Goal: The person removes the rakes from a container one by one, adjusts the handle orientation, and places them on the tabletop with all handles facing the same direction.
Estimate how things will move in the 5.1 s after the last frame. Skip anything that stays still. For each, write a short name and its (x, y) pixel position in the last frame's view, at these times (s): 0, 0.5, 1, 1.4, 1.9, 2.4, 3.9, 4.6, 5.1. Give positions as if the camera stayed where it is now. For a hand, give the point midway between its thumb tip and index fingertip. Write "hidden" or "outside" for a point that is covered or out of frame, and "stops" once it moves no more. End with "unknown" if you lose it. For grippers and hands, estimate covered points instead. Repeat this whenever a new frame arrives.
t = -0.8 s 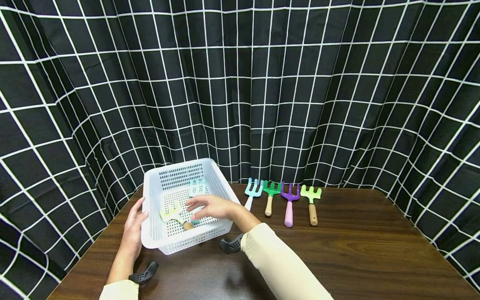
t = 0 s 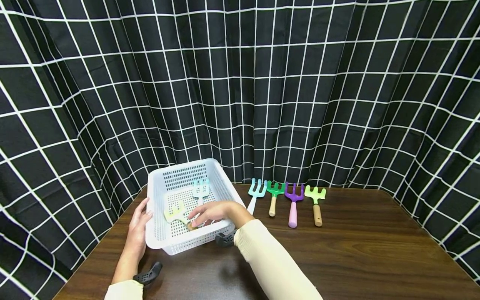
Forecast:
light green rake with wooden handle: (181, 218) (182, 218) (186, 214) (191, 212) (194, 203) (194, 201) (209, 190) (224, 191) (240, 187)
right hand: (196, 223) (197, 226) (200, 223) (202, 222) (207, 209) (210, 194) (228, 181) (251, 186) (266, 184)

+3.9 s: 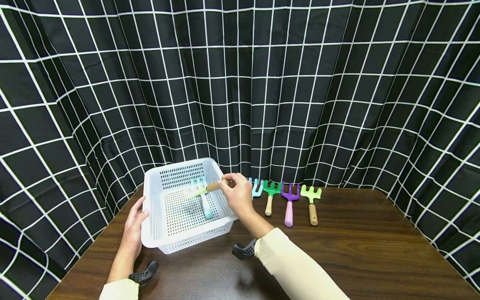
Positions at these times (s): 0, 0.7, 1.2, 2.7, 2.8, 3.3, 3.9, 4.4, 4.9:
light green rake with wooden handle: (206, 189) (221, 190) (237, 187) (306, 188) (308, 189) (320, 196) (330, 201) (338, 204) (342, 203)
right hand: (225, 180) (248, 185) (263, 183) (328, 190) (331, 191) (343, 193) (353, 197) (358, 201) (356, 207)

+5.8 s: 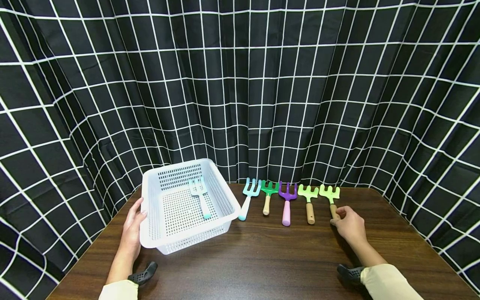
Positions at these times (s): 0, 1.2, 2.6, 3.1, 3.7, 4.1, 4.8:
right hand: (340, 217) (337, 212) (299, 180) (267, 175) (236, 177) (218, 184) (204, 194)

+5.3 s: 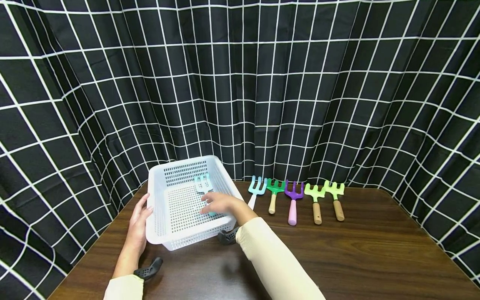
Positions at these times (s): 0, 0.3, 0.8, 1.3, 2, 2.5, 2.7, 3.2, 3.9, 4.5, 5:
light blue plastic rake: (207, 194) (207, 194) (206, 199) (206, 199) (207, 191) (208, 189) (210, 188) (215, 190) (226, 187) (242, 192) (260, 192)
right hand: (205, 206) (205, 211) (204, 215) (202, 212) (208, 194) (213, 186) (217, 182) (225, 173) (246, 177) (271, 186) (294, 188)

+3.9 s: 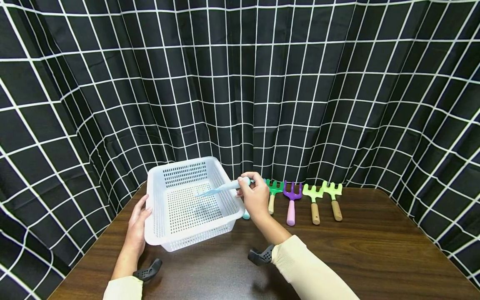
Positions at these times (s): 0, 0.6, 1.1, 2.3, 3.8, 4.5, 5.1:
light blue plastic rake: (224, 187) (240, 192) (258, 192) (323, 201) (370, 201) (365, 198) (362, 202)
right hand: (245, 178) (269, 187) (292, 189) (357, 193) (394, 193) (388, 204) (381, 216)

